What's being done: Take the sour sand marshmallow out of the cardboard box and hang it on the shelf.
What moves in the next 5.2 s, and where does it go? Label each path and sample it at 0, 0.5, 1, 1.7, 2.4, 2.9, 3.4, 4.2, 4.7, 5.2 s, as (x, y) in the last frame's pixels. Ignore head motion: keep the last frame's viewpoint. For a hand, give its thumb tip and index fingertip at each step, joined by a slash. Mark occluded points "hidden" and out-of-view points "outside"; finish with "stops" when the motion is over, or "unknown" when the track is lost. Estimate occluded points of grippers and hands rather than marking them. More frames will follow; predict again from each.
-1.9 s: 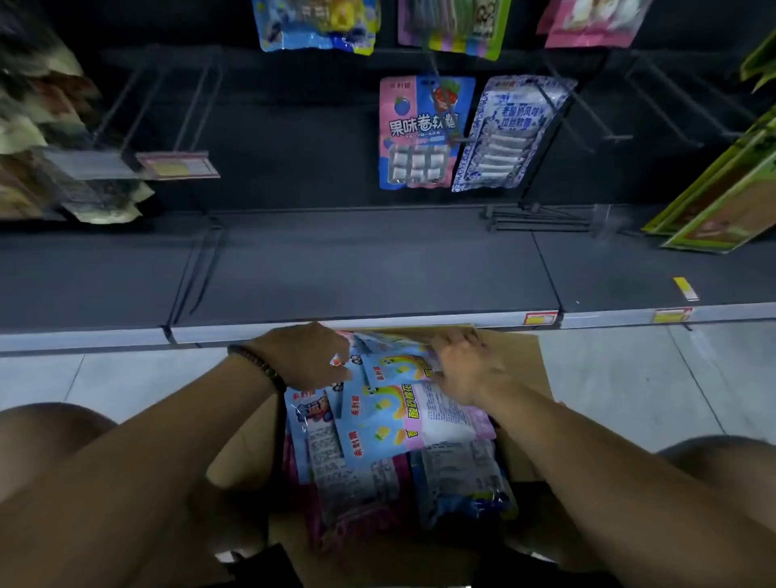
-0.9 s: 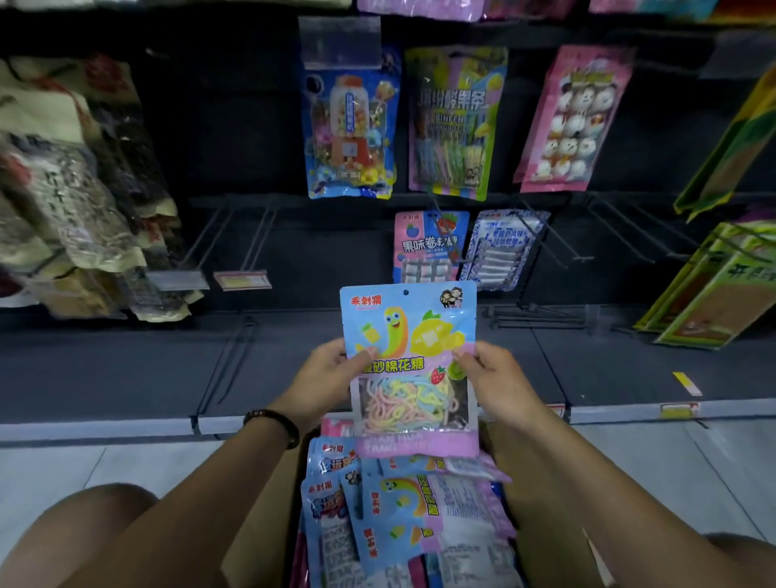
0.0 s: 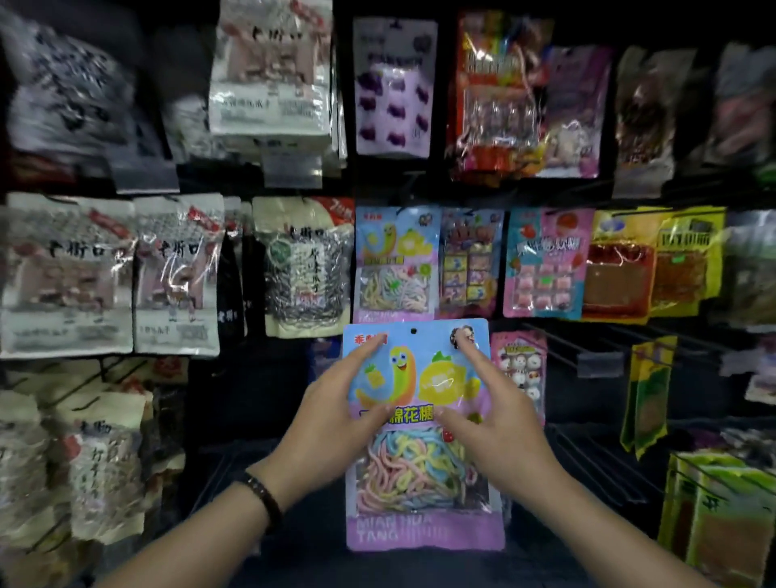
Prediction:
blue and pink marshmallow bag: (421, 434) (417, 281) (417, 287) (400, 271) (401, 335) stops
blue and pink marshmallow bag: hidden hidden hidden hidden hidden outside outside outside (417, 535) (425, 340)
left hand: (391, 404)/(383, 331) (399, 268)/(390, 202) (395, 266)/(389, 207) (373, 301)/(369, 255) outside outside outside outside (381, 535)/(358, 480) (398, 335)/(378, 237)
right hand: (436, 403)/(459, 327) (432, 257)/(448, 193) (438, 256)/(439, 202) (433, 270)/(445, 234) outside/(421, 576) outside outside outside (440, 530)/(465, 437) (436, 326)/(464, 239)

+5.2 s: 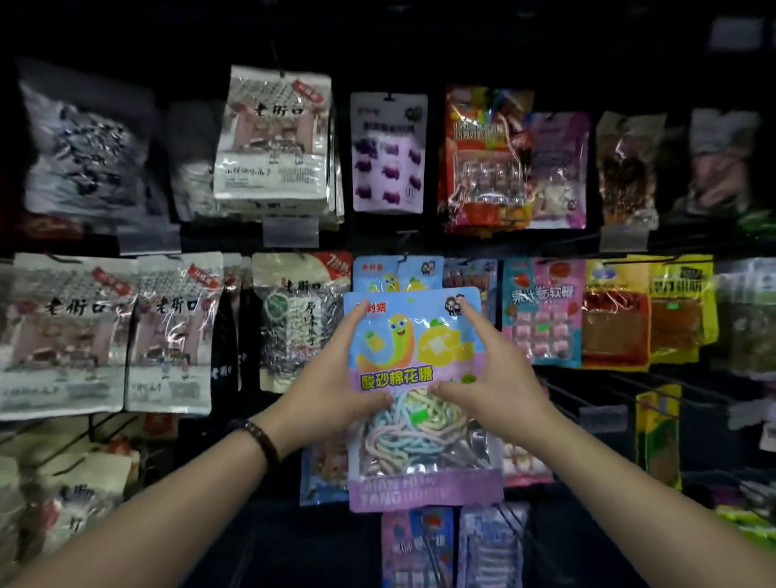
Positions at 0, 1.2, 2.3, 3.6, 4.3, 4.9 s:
blue and pink marshmallow bag: (420, 399) (406, 333) (408, 392) stops
left hand: (392, 396)/(371, 297) (379, 338)/(372, 272) outside outside outside outside/(355, 549)
right hand: (429, 386)/(456, 297) (423, 326)/(442, 265) outside outside outside outside/(465, 571)

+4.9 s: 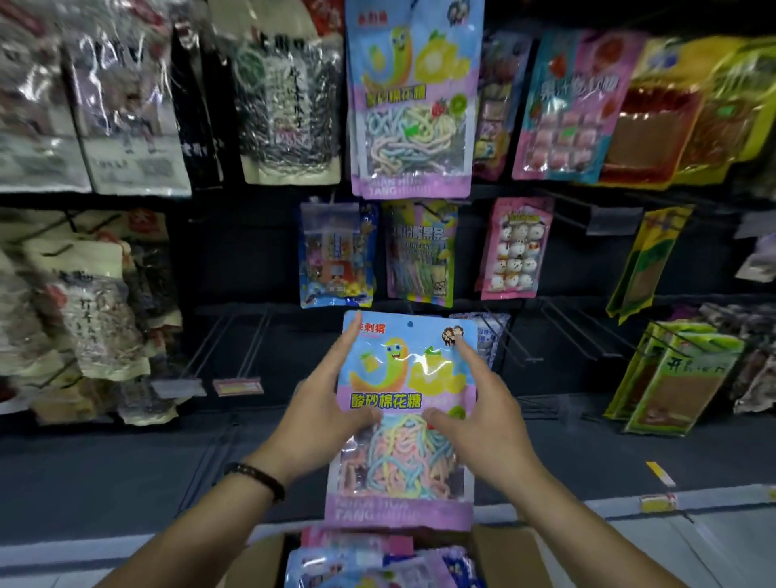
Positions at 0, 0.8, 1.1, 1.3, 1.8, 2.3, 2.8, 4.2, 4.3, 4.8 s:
blue and pink marshmallow bag: (404, 419) (426, 138) (420, 135) (422, 147) (410, 140) stops
blue and pink marshmallow bag: (406, 575) (406, 575) (406, 575) (406, 575) (406, 575) (406, 575) (406, 575) (392, 533) (392, 531) (391, 538)
left hand: (377, 415)/(355, 314) (403, 110)/outside (391, 107)/outside (387, 106)/(393, 4) (384, 125)/(384, 25) (386, 230)/(386, 210) (342, 531)/(338, 524) (351, 506)/(349, 492) (349, 500)/(354, 484) (345, 490)/(330, 479)
right hand: (425, 411)/(455, 338) (431, 91)/outside (421, 86)/outside (422, 91)/(465, 4) (435, 122)/(456, 50) (434, 220)/(442, 178) (409, 506)/(406, 464) (421, 505)/(422, 527) (423, 504)/(423, 522) (412, 505)/(433, 437)

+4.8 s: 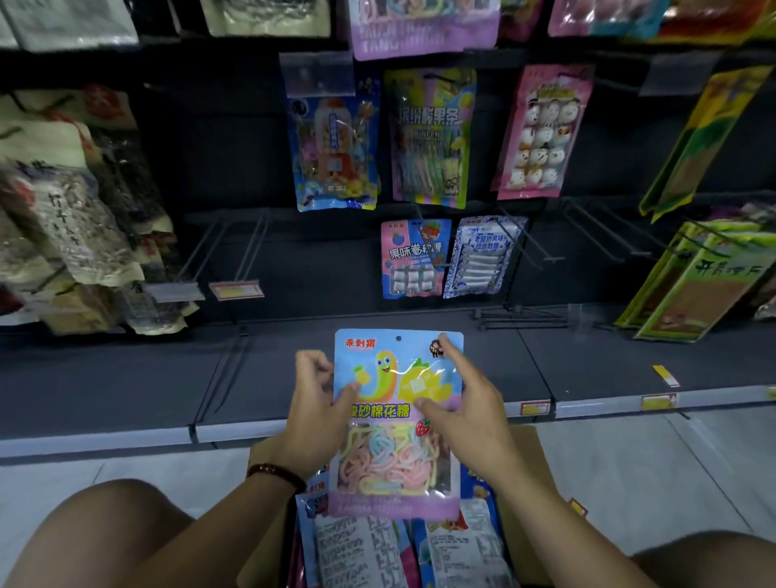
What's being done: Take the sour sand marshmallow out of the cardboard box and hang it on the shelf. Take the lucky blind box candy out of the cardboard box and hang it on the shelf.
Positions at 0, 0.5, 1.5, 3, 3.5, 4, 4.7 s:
blue and pink marshmallow bag: (396, 423) (421, 259) outside outside stops
lucky blind box candy bag: (358, 552) (358, 552) (358, 552) (358, 552) (358, 552) (358, 552) (336, 503)
left hand: (351, 385)/(334, 374) (384, 220)/(366, 121) outside (385, 298)/(382, 289) (354, 518)/(352, 511) (330, 538)/(315, 517) (333, 476)/(326, 466)
right hand: (418, 398)/(441, 334) (442, 231)/(482, 133) outside (444, 269)/(442, 258) (435, 509)/(437, 495) (406, 583)/(396, 519) (353, 538)/(363, 475)

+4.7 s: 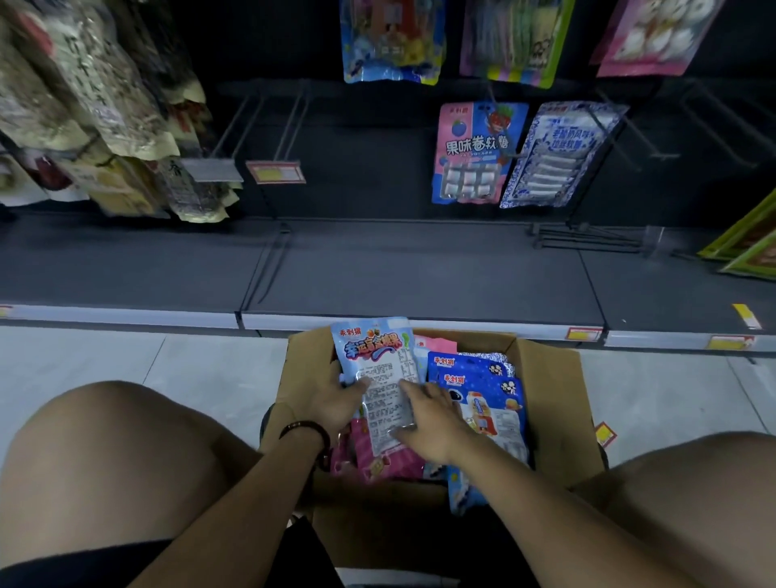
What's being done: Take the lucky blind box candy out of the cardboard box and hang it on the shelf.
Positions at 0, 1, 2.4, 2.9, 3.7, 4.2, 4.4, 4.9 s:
lucky blind box candy bag: (383, 398) (470, 266) outside outside outside outside outside outside
left hand: (371, 373)/(364, 363) (432, 277)/(425, 261) unknown
right hand: (388, 429)/(400, 375) (508, 276)/(539, 237) unknown

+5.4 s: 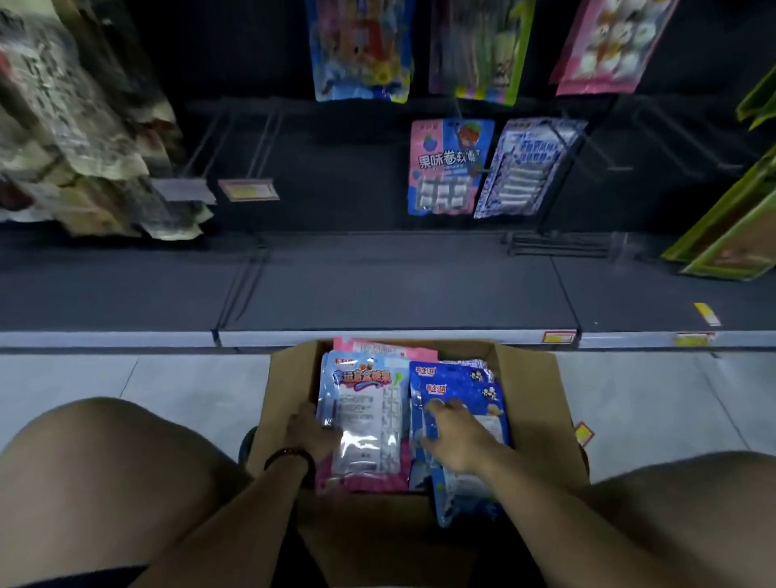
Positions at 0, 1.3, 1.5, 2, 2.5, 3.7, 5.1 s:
lucky blind box candy bag: (365, 421) (403, 327) (403, 332) (461, 289) outside outside outside
left hand: (349, 429)/(332, 430) (388, 355)/(370, 336) (389, 347)/(387, 326) (416, 288)/(413, 278) outside unknown
right hand: (420, 435)/(429, 401) (423, 352)/(420, 331) (428, 348)/(439, 307) (485, 303)/(531, 227) outside outside (456, 224)/(462, 193)

